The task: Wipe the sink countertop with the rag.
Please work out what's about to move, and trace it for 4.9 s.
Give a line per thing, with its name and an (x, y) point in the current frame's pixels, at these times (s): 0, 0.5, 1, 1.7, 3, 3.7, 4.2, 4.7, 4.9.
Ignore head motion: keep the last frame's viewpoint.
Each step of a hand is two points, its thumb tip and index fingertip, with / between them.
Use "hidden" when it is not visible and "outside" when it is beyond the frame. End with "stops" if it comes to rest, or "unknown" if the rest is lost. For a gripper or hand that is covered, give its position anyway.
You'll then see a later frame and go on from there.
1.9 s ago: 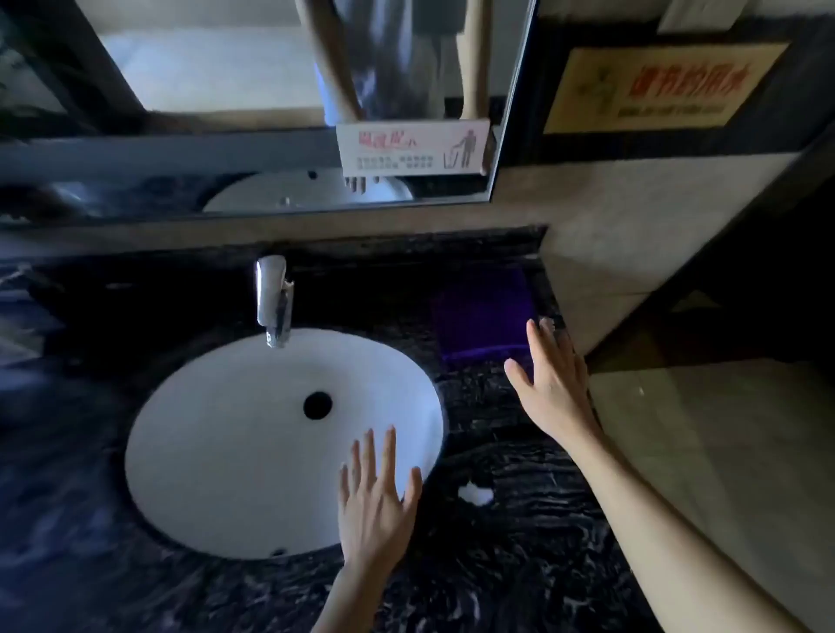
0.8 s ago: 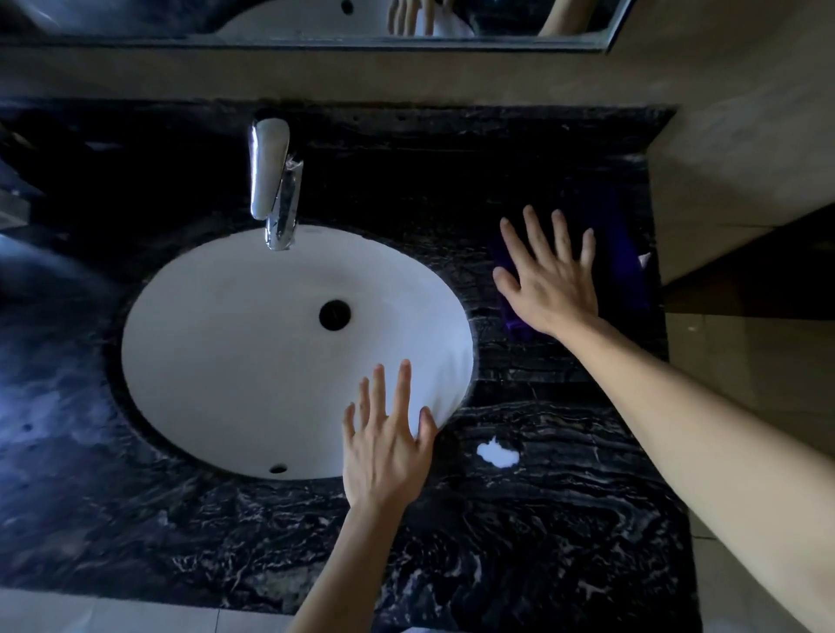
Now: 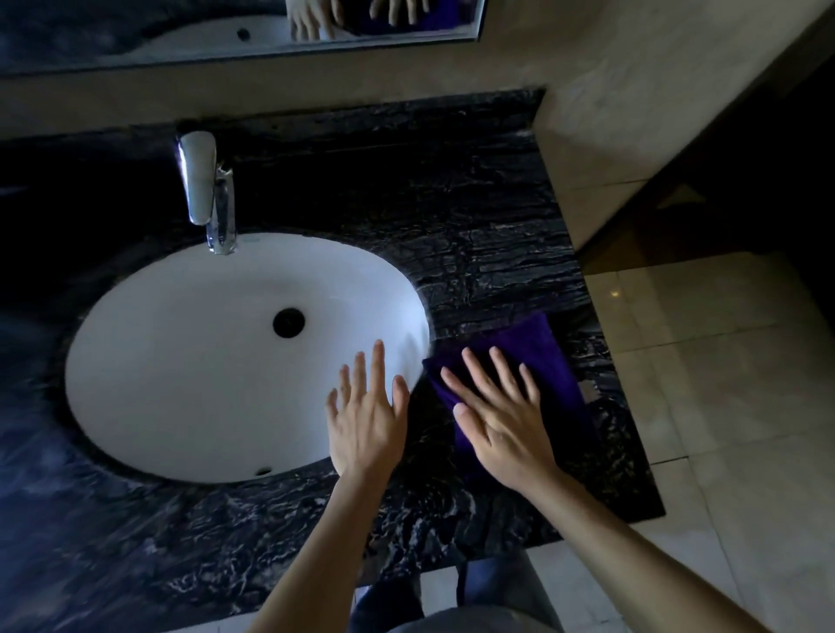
purple rag: (511, 394) (505, 397) (509, 334) (422, 497) (183, 565) outside outside outside (21, 308)
left hand: (398, 378)/(376, 341) (395, 399)/(377, 362) (391, 395)/(370, 363) (248, 449)/(237, 422) outside outside outside outside outside
right hand: (459, 403)/(446, 370) (445, 401)/(453, 350) (453, 331)/(455, 288) (375, 485)/(386, 430) (179, 539)/(210, 480) outside outside outside outside

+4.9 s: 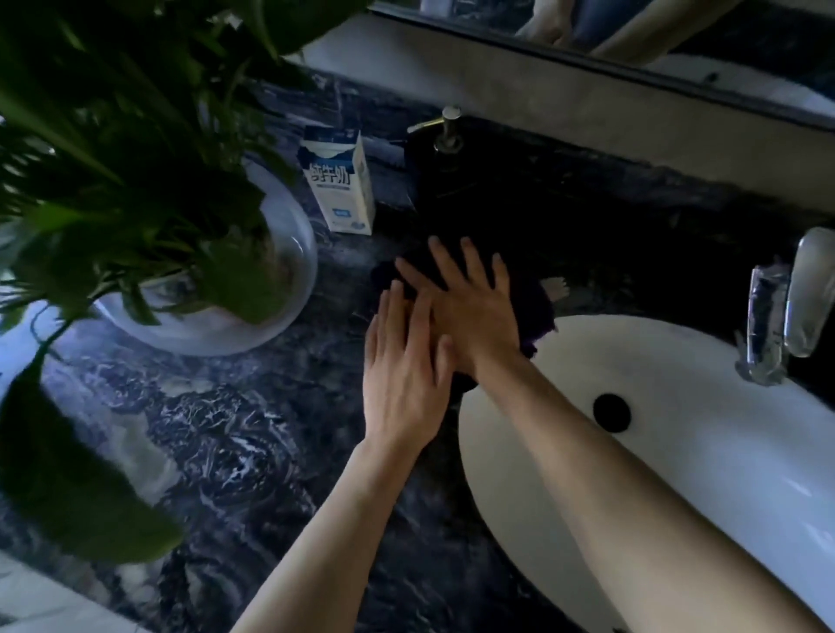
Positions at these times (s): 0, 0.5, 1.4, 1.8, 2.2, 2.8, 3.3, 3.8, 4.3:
purple rag: (466, 313) (531, 309) (629, 279) (550, 247) (623, 278) (520, 258) (634, 279) (647, 279) (494, 300)
left hand: (438, 335)/(416, 293) (478, 315)/(446, 266) (474, 319)/(455, 273) (469, 319)/(453, 276) (472, 317)/(451, 275) (473, 318)/(448, 278) (478, 315)/(447, 274) (479, 312)/(447, 270) (403, 323)/(391, 283)
right hand: (410, 312)/(403, 256) (467, 312)/(476, 261) (569, 253)/(579, 217) (482, 212)/(499, 185) (569, 242)/(578, 212) (460, 229)/(458, 196) (572, 246)/(586, 215) (592, 255)/(599, 221) (418, 296)/(416, 254)

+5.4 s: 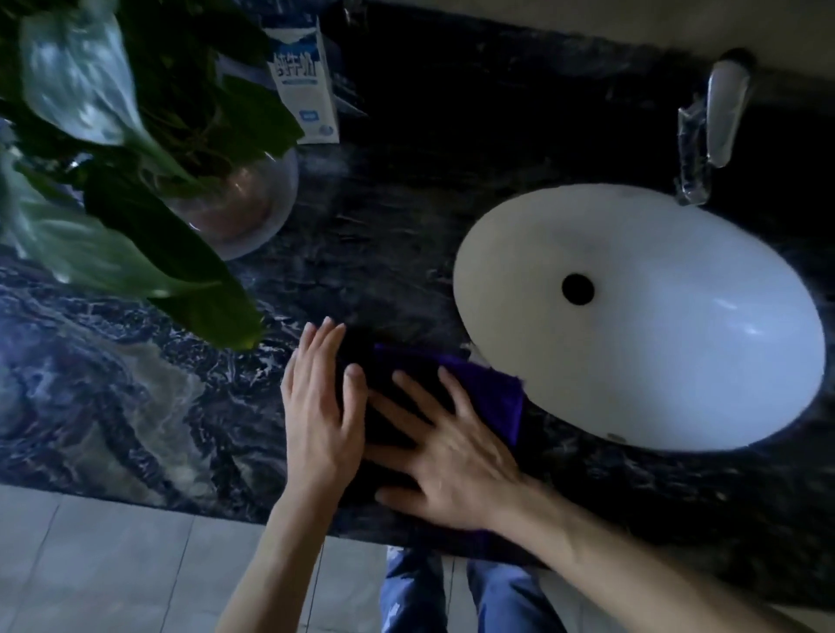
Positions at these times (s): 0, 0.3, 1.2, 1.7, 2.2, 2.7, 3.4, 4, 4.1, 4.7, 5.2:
purple rag: (440, 437) (457, 422) (718, 522) (826, 537) outside outside outside outside outside outside outside
left hand: (348, 360)/(338, 322) (410, 363)/(393, 322) (585, 449)/(553, 396) (736, 488)/(690, 434) (794, 470)/(749, 426) (804, 473)/(751, 439) (820, 470)/(756, 435) (813, 464)/(757, 441) (816, 468)/(753, 441) (814, 458)/(757, 425) outside
right hand: (382, 492)/(355, 444) (387, 462)/(392, 389) (656, 497)/(675, 449) (741, 513)/(755, 463) (811, 521)/(831, 471) outside outside (818, 455)/(820, 407) outside (820, 447)/(815, 400) outside

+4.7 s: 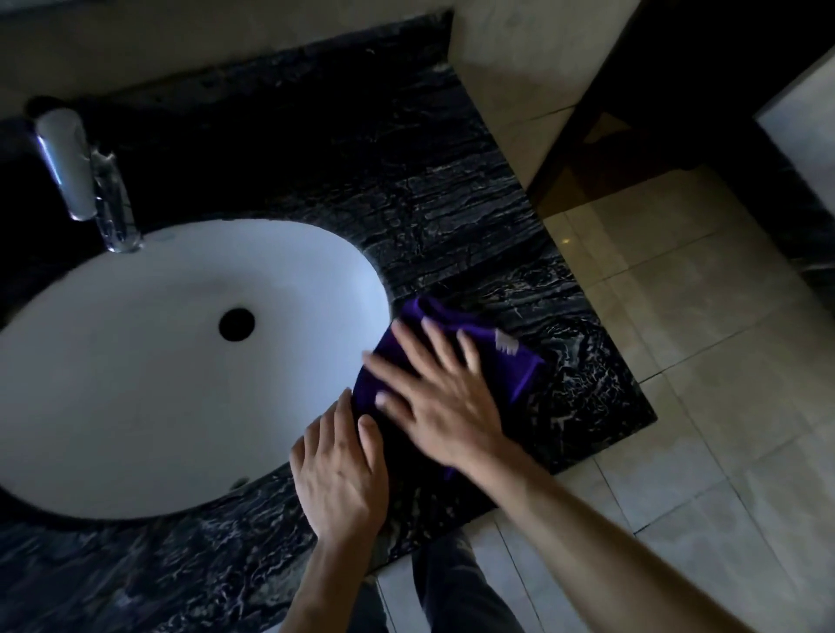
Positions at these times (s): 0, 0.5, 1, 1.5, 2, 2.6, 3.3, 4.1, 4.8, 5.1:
purple rag: (446, 378) (500, 363) (441, 252) (441, 220) (547, 374) (533, 310) (480, 239) (365, 196) (403, 161) (400, 173)
left hand: (363, 415)/(350, 396) (415, 315)/(394, 306) (408, 312)/(401, 316) (416, 307)/(388, 297) (420, 264)/(374, 266) (411, 257)/(363, 261) (413, 251)/(374, 261) stops
right hand: (382, 394)/(371, 351) (427, 382)/(425, 329) (387, 270)/(383, 230) (382, 225)/(381, 187) (480, 375)/(481, 330) (474, 324)/(476, 279) (431, 257)/(419, 222) (326, 232)/(297, 209) (357, 188)/(342, 158) (351, 204)/(330, 170)

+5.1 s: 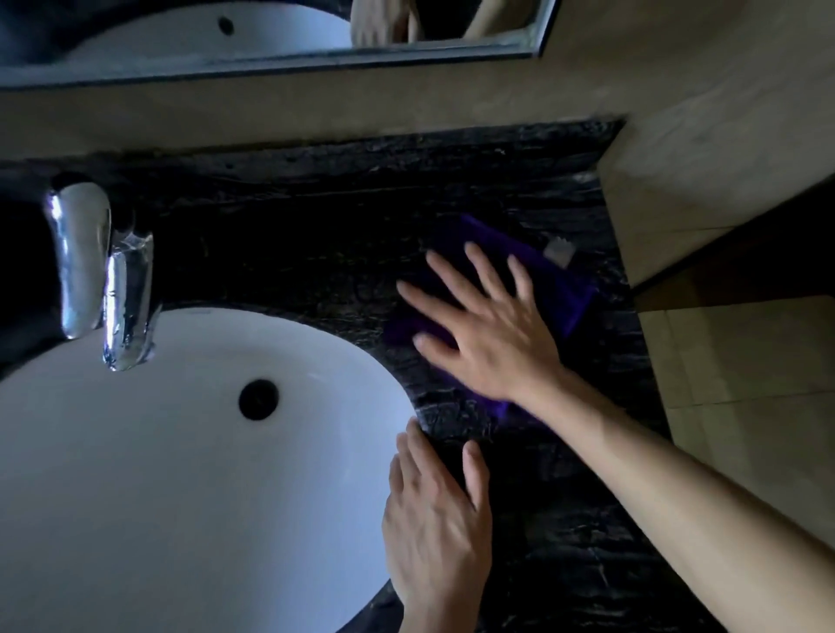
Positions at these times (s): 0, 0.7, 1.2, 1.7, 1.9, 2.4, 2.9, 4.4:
purple rag: (493, 313) (575, 364) (593, 401) (576, 268) (575, 457) (540, 272) (349, 275) (503, 427)
left hand: (481, 451)/(422, 415) (478, 445)/(427, 417) (472, 446)/(426, 421) (471, 445)/(424, 422) (471, 446)/(428, 424) (471, 446)/(425, 431) (464, 455)/(424, 425) (379, 454)/(388, 424)
right hand: (420, 336)/(407, 283) (500, 358)/(504, 301) (520, 391)/(532, 336) (518, 262)/(529, 218) (500, 462)/(506, 397) (472, 278)/(472, 230) (281, 298)/(262, 258) (423, 410)/(451, 355)

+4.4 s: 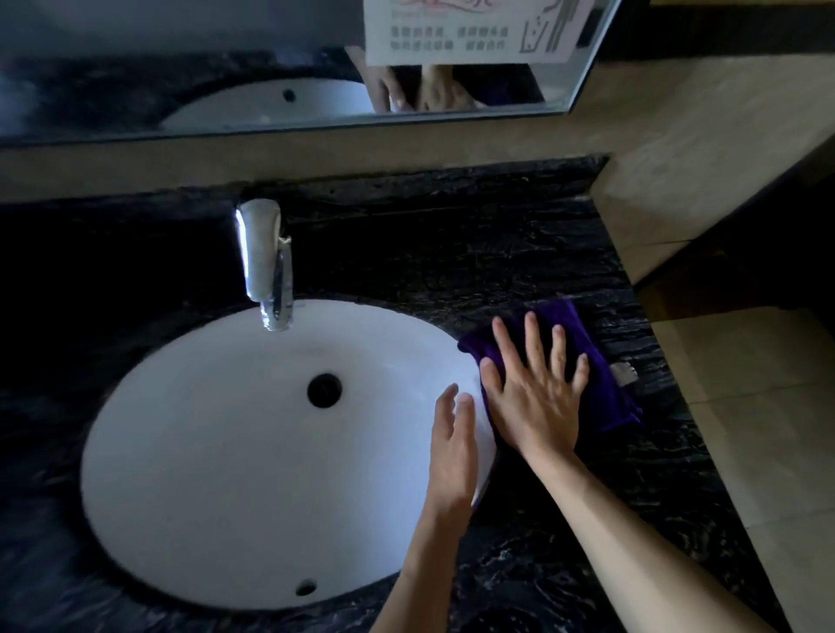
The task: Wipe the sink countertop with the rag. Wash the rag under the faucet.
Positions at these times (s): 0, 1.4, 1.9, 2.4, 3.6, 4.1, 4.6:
purple rag: (552, 372) (541, 375) (543, 377) (470, 374) (298, 355) (353, 351) (276, 353)
left hand: (464, 394)/(460, 381) (261, 280)/(284, 303) (234, 270)/(263, 290) (305, 412)/(320, 414) (252, 362)/(237, 353) (307, 365)/(312, 336) (219, 359)/(225, 351)
right hand: (489, 365)/(503, 325) (490, 360)/(505, 318) (478, 373)/(521, 332) (447, 399)/(434, 370) (348, 324)/(353, 298) (410, 349)/(393, 311) (335, 340)/(324, 326)

